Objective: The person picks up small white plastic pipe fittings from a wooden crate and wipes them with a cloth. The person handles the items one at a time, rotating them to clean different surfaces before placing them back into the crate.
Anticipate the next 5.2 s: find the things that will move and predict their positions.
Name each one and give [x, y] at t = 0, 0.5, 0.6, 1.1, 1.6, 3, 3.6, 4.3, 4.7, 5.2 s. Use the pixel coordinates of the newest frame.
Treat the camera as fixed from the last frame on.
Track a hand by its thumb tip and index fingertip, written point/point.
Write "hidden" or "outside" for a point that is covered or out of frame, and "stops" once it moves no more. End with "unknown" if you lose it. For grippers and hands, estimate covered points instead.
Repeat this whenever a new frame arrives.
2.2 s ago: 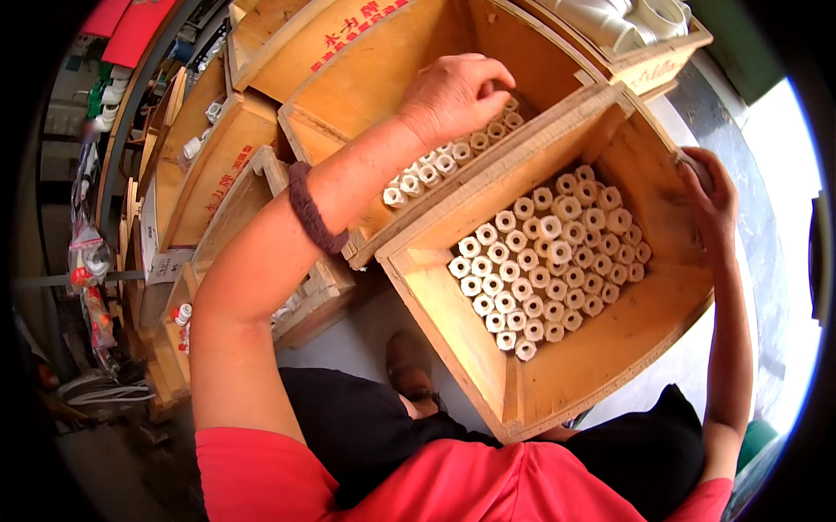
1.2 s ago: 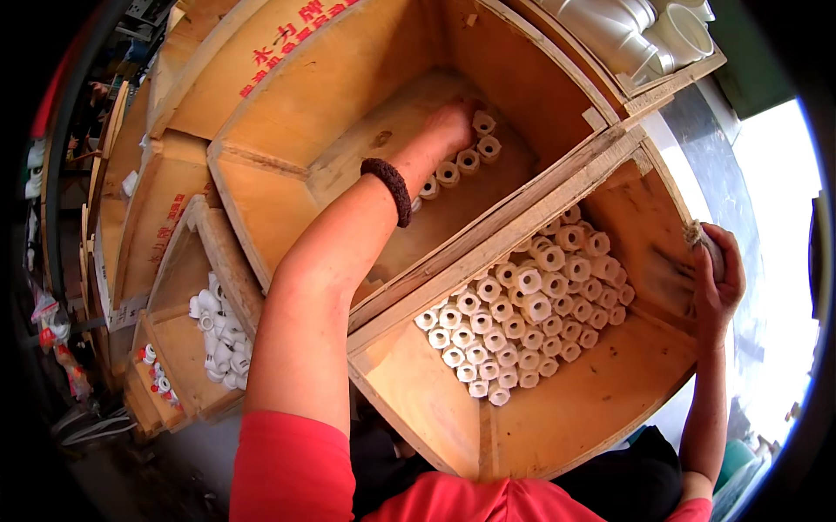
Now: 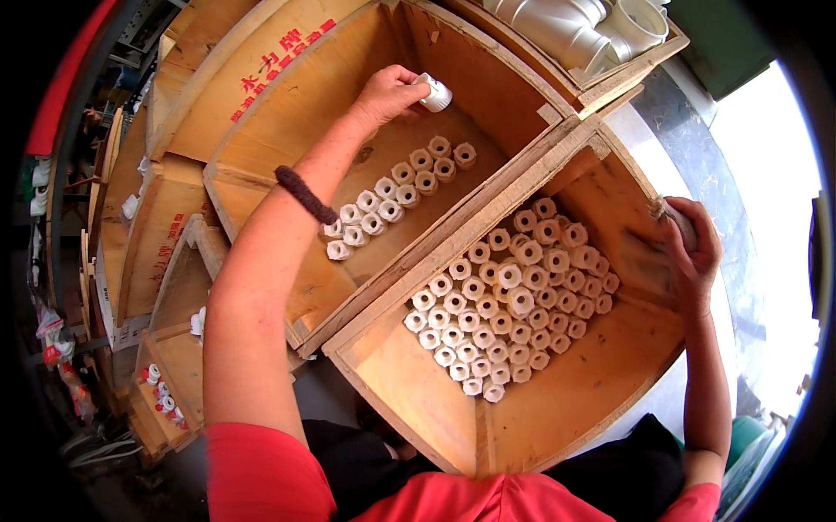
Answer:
small white plastic pipe fitting: [434, 93] [462, 184] [468, 234] [458, 346] [443, 392] [443, 391] [447, 384] [463, 332] [141, 314] [119, 312]
grey-brown cloth: [679, 226] [672, 220] [669, 217] [659, 244] [515, 417] [533, 396] [506, 430] [591, 353] [759, 272] [764, 296]
left hand: [431, 86]/[421, 85] [442, 174]/[468, 137] [452, 237]/[478, 180] [466, 374]/[473, 298] [463, 406]/[464, 347] [452, 411]/[452, 349] [465, 411]/[470, 340] [475, 366]/[469, 287] unknown
right hand: [668, 221]/[670, 205] [661, 216]/[666, 200] [662, 214]/[666, 198] [641, 244]/[650, 216] [488, 427]/[492, 404] [506, 410]/[516, 371] [485, 435]/[481, 417] [591, 332]/[587, 280] unknown

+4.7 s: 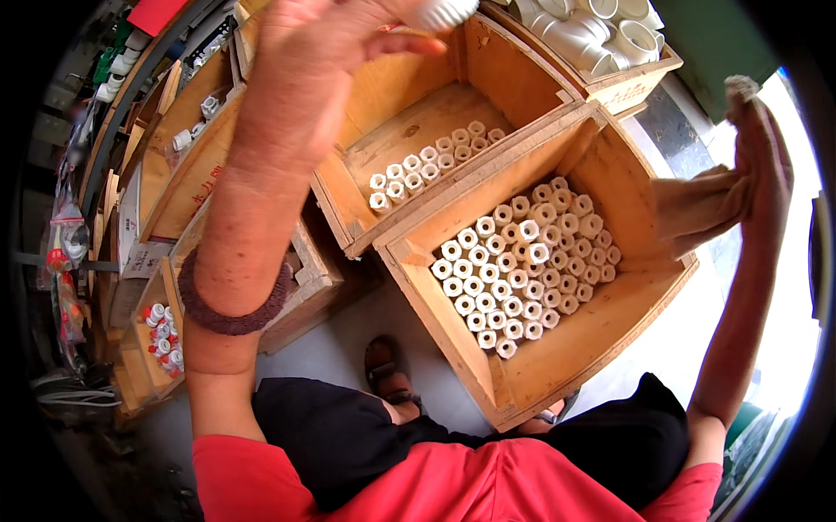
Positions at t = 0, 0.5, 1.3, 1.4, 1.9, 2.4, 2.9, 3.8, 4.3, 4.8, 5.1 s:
small white plastic pipe fitting: [444, 10] [342, 40] [450, 58] [442, 77] [463, 96] [528, 196] [536, 195] [540, 210] [532, 204] [556, 128] [480, 7]
grey-brown cloth: [725, 183] [728, 185] [707, 185] [687, 178] [661, 180] [604, 213] [617, 218] [612, 219] [595, 227] [647, 210] [710, 195]
left hand: outside [339, 36]/[349, 11] [453, 56]/[441, 14] [437, 45]/[430, 17] [484, 89]/[477, 62] [540, 220]/[542, 187] [530, 203]/[533, 172] [523, 201]/[551, 179] [526, 197]/[543, 177] [579, 141]/[581, 108] outside
right hand: [756, 115]/[746, 90] [766, 131]/[770, 100] [699, 151]/[695, 116] [685, 161]/[682, 128] [660, 157]/[655, 130] [590, 186]/[583, 172] [610, 187]/[600, 168] [591, 223]/[597, 191] [576, 238]/[581, 201] [648, 177]/[646, 146] [742, 126]/[736, 108]

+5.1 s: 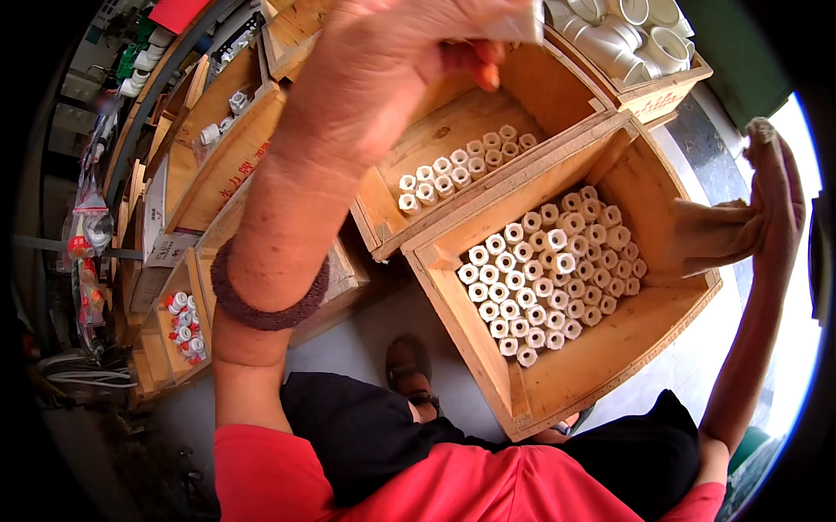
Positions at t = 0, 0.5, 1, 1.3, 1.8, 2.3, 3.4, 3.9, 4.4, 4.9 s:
small white plastic pipe fitting: [515, 22] [323, 66] [255, 102] [342, 118] [125, 51] [446, 158] [549, 243] [549, 239] [544, 243] [554, 235]
grey-brown cloth: [734, 215] [728, 201] [718, 178] [661, 197] [765, 209] [651, 214] [620, 250] [610, 256] [617, 245] [617, 252]
left hand: outside outside [235, 91]/[252, 87] [323, 101]/[338, 100] [111, 68]/[141, 30] [448, 150]/[452, 133] [561, 259]/[570, 220] [560, 249]/[567, 222] [555, 267]/[565, 224] [558, 257]/[563, 208]

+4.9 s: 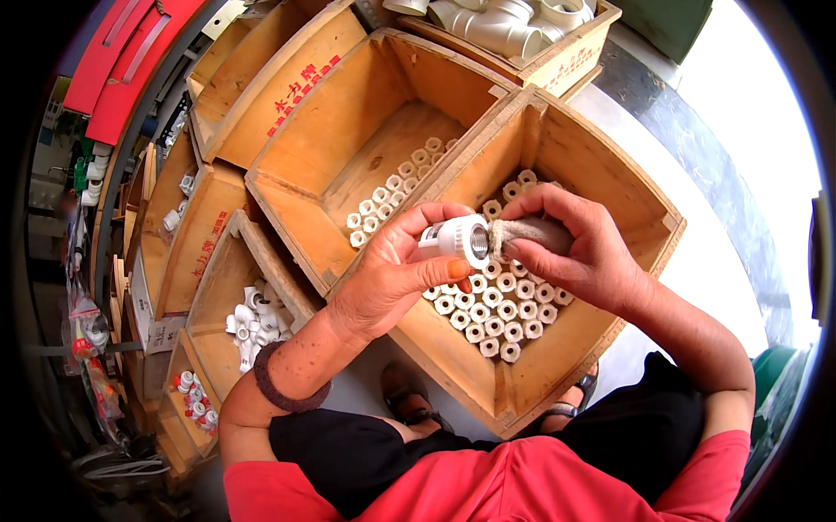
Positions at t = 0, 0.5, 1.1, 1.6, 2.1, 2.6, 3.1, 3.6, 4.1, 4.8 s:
small white plastic pipe fitting: [457, 243] [462, 236] [474, 255] [485, 258] [469, 240] [480, 256] [473, 243] [473, 239] [487, 265] [504, 287]
grey-brown cloth: [532, 236] [526, 249] [527, 257] [532, 231] [529, 241] [525, 236] [521, 225] [509, 239] [518, 242] [529, 263]
left hand: [461, 264]/[465, 211] [472, 248]/[475, 212] [482, 255]/[496, 242] [498, 269]/[499, 240] [476, 236]/[486, 219] [496, 285]/[494, 238] [491, 272]/[485, 237] [488, 260]/[490, 239] [498, 293]/[502, 265] [501, 317]/[509, 272]
right hand: [514, 253]/[515, 222] [510, 268]/[511, 231] [510, 287]/[498, 228] [518, 244]/[519, 216] [515, 256]/[514, 225] [509, 245]/[509, 223] [515, 239]/[509, 212] [507, 249]/[488, 219] [515, 250]/[503, 225] [520, 276]/[512, 244]

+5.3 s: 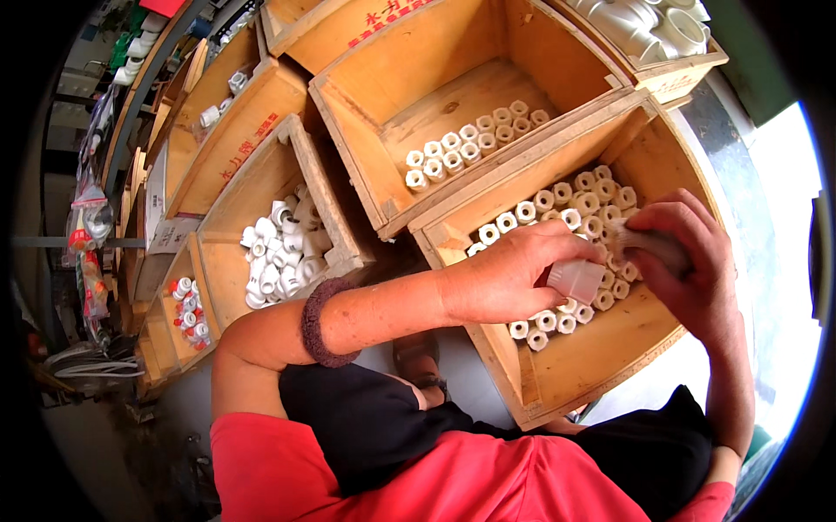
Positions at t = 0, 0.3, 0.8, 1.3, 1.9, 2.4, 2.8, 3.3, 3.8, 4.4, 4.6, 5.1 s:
small white plastic pipe fitting: [576, 279] [577, 268] [586, 271] [563, 198] [551, 173] [562, 174] [558, 177] [576, 204] [578, 208] [570, 202] [555, 181] [557, 203]
grey-brown cloth: [650, 248] [627, 285] [640, 263] [673, 230] [655, 211] [705, 155] [676, 195] [615, 210] [617, 216] [624, 213] [666, 173] [587, 214]
left hand: [564, 295]/[594, 262] [570, 289]/[596, 250] [571, 286]/[600, 244] [568, 232]/[579, 191] [545, 180]/[563, 163] [550, 169]/[568, 174] [539, 169]/[562, 168] [572, 200]/[591, 208] [568, 196]/[590, 219] [558, 191]/[583, 210] [539, 174]/[560, 190] [564, 210]/[580, 216]
right hand: [636, 258]/[639, 229] [617, 299]/[613, 273] [630, 276]/[630, 243] [665, 209]/[657, 183] [650, 168]/[639, 148] [723, 91]/[707, 69] [678, 146]/[670, 126] [611, 218]/[611, 188] [609, 228]/[611, 194] [619, 222]/[619, 192] [656, 180]/[659, 147] [588, 227]/[583, 199]

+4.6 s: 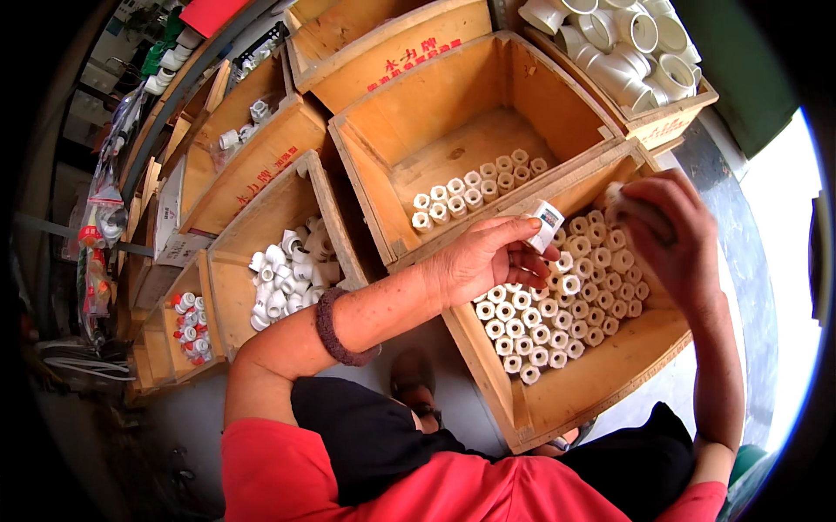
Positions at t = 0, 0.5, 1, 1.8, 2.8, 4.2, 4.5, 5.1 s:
small white plastic pipe fitting: [543, 226] [545, 245] [550, 264] [545, 254] [539, 242] [537, 247] stops
grey-brown cloth: [640, 215] [570, 255] [597, 248] [631, 256] [566, 327] [549, 338] [546, 342] [555, 345]
left hand: [530, 220]/[548, 234] [551, 252]/[566, 256] [553, 291]/[559, 258] [547, 280]/[550, 249] [541, 262]/[542, 237] [540, 267]/[540, 240] stops
right hand: [632, 222]/[633, 193] [570, 265]/[566, 241] [593, 254]/[587, 231] [621, 238]/[620, 216] [550, 339]/[546, 316] [538, 352]/[535, 332] stops

